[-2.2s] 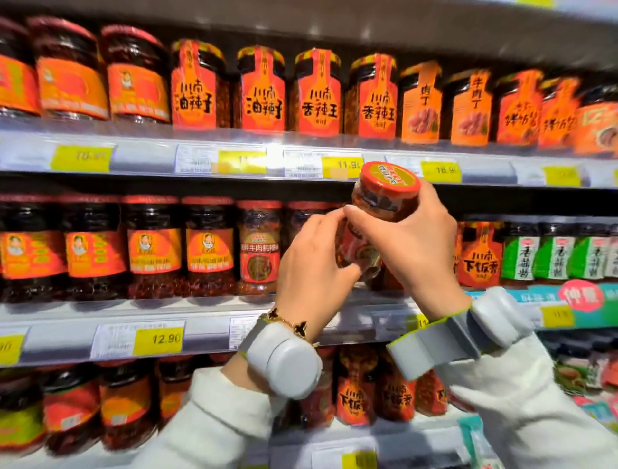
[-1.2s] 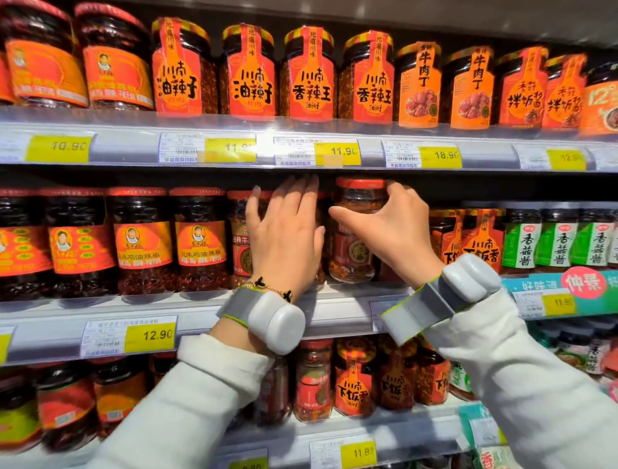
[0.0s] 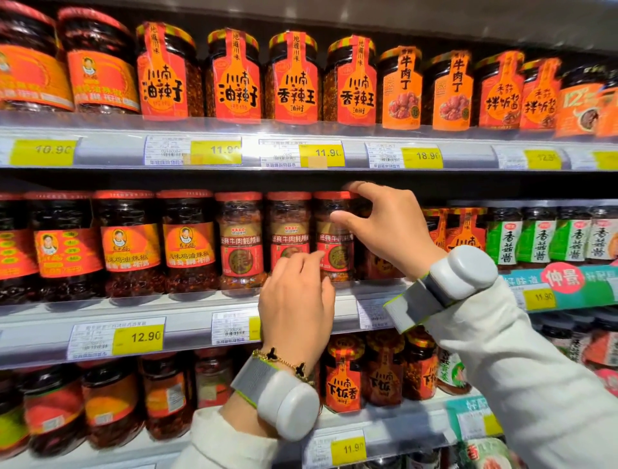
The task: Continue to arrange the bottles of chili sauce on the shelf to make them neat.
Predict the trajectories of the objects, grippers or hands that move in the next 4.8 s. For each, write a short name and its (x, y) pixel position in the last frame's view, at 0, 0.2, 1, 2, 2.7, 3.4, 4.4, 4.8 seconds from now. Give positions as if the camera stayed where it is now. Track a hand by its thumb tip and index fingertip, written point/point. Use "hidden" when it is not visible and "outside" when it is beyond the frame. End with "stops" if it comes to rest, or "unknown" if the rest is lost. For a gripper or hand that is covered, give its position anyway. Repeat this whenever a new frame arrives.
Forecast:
left hand: (325, 278)/(321, 252) (334, 290)/(329, 265) (331, 302)/(321, 272) (337, 298)/(327, 259) (310, 350)/(317, 331) (303, 428)/(291, 387) (299, 405)/(290, 374) (295, 411)/(287, 385)
right hand: (328, 210)/(345, 182) (326, 211)/(345, 183) (362, 260)/(351, 250) (358, 289)/(349, 262) (355, 346)/(334, 344) (321, 428)/(320, 388) (306, 432)/(316, 382) (302, 430)/(321, 384)

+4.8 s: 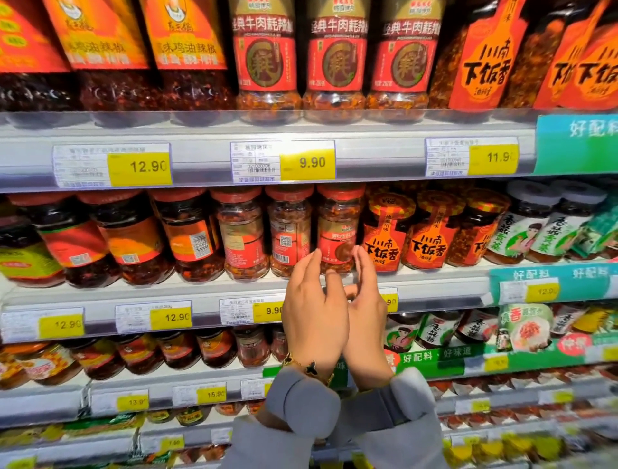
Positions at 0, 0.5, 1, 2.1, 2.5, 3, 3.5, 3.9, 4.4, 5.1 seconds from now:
left hand: (329, 266)/(320, 242) (330, 268)/(321, 241) (326, 268)/(318, 242) (336, 277)/(318, 238) (334, 283)/(321, 243) (341, 282)/(324, 247) (281, 272)/(272, 240) (282, 271)/(275, 237) (280, 262)/(268, 233) (283, 260)/(273, 234)
right hand: (334, 284)/(358, 244) (336, 283)/(360, 248) (335, 285)/(360, 249) (341, 290)/(355, 249) (349, 288)/(355, 249) (355, 287)/(357, 250) (289, 281)/(313, 237) (292, 284)/(305, 243) (303, 280)/(306, 244) (292, 280)/(306, 244)

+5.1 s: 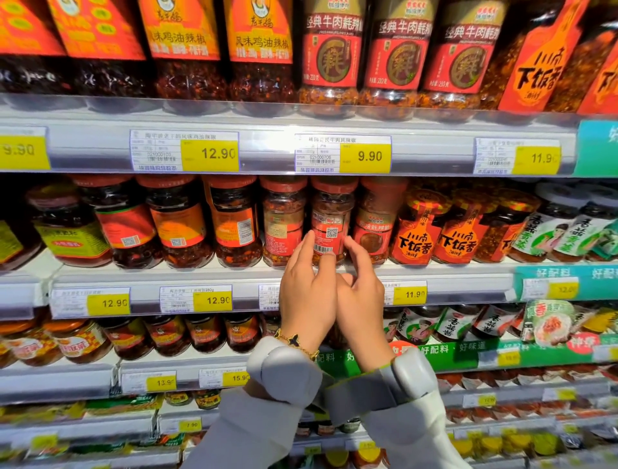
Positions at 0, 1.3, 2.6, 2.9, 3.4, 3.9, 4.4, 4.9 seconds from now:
left hand: (325, 249)/(312, 224) (322, 250)/(314, 227) (322, 247)/(310, 224) (321, 250)/(304, 227) (319, 253)/(312, 230) (328, 259)/(315, 231) (329, 264)/(316, 233) (279, 251)/(263, 227)
right hand: (330, 269)/(343, 235) (328, 268)/(348, 232) (338, 282)/(348, 248) (328, 273)/(345, 237) (331, 279)/(344, 241) (332, 276)/(345, 242) (335, 278)/(347, 241) (296, 278)/(299, 232)

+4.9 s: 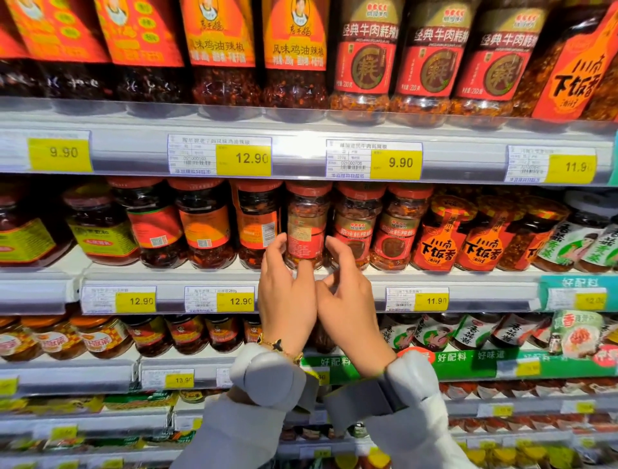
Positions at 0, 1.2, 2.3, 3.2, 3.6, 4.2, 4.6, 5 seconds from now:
left hand: (303, 254)/(287, 230) (294, 260)/(290, 231) (289, 267)/(287, 234) (300, 266)/(287, 233) (301, 268)/(287, 233) (302, 268)/(290, 234) (292, 275)/(286, 241) (246, 268)/(236, 231)
right hand: (319, 281)/(323, 236) (303, 287)/(314, 249) (305, 283)/(321, 244) (305, 282)/(323, 242) (301, 277)/(318, 240) (299, 282)/(322, 238) (311, 285)/(316, 244) (266, 275)/(266, 233)

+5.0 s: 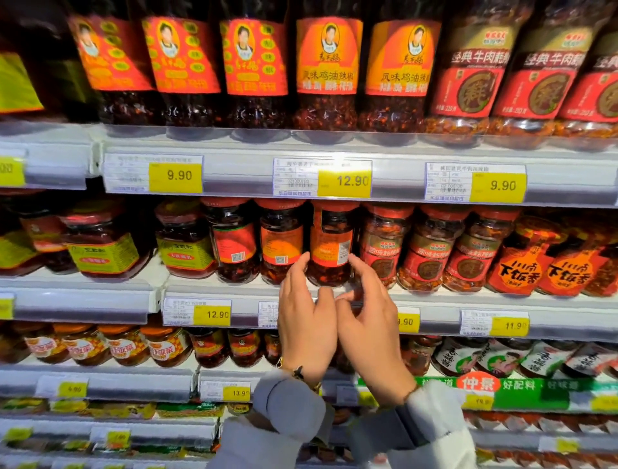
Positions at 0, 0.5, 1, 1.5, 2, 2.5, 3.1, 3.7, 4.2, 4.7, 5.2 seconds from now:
left hand: (324, 286)/(312, 249) (316, 280)/(312, 243) (315, 278)/(311, 244) (318, 281)/(310, 242) (324, 280)/(309, 244) (324, 282)/(315, 246) (315, 282)/(308, 247) (315, 277)/(308, 244) stops
right hand: (344, 294)/(344, 252) (326, 294)/(344, 251) (322, 288)/(351, 243) (331, 295)/(349, 255) (332, 293)/(349, 255) (332, 296)/(350, 254) (324, 291)/(348, 244) (327, 292)/(346, 248) (324, 289)/(350, 243) stops

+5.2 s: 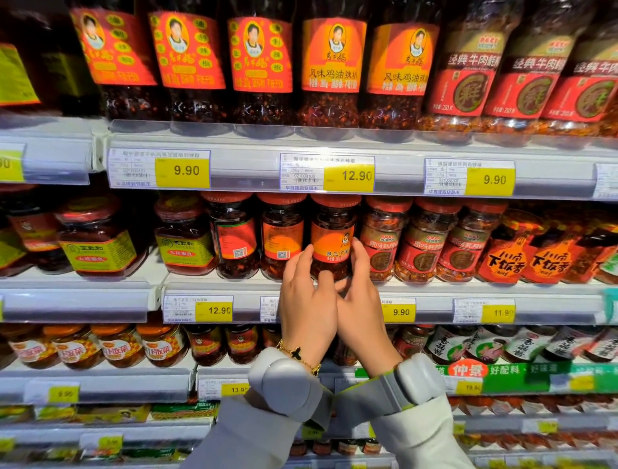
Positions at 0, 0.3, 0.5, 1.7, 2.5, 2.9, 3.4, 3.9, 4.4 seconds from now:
left hand: (320, 269)/(312, 240) (313, 268)/(310, 239) (314, 267)/(309, 238) (319, 277)/(311, 240) (272, 265)/(262, 230) (273, 261)/(265, 233) (271, 263)/(264, 229) (278, 260)/(261, 229) (281, 253)/(262, 228)
right hand: (321, 284)/(349, 235) (336, 294)/(347, 244) (322, 286)/(346, 242) (327, 286)/(343, 248) (267, 276)/(296, 236) (274, 275)/(295, 242) (275, 284)/(289, 248) (282, 284)/(293, 254) (291, 287)/(293, 253)

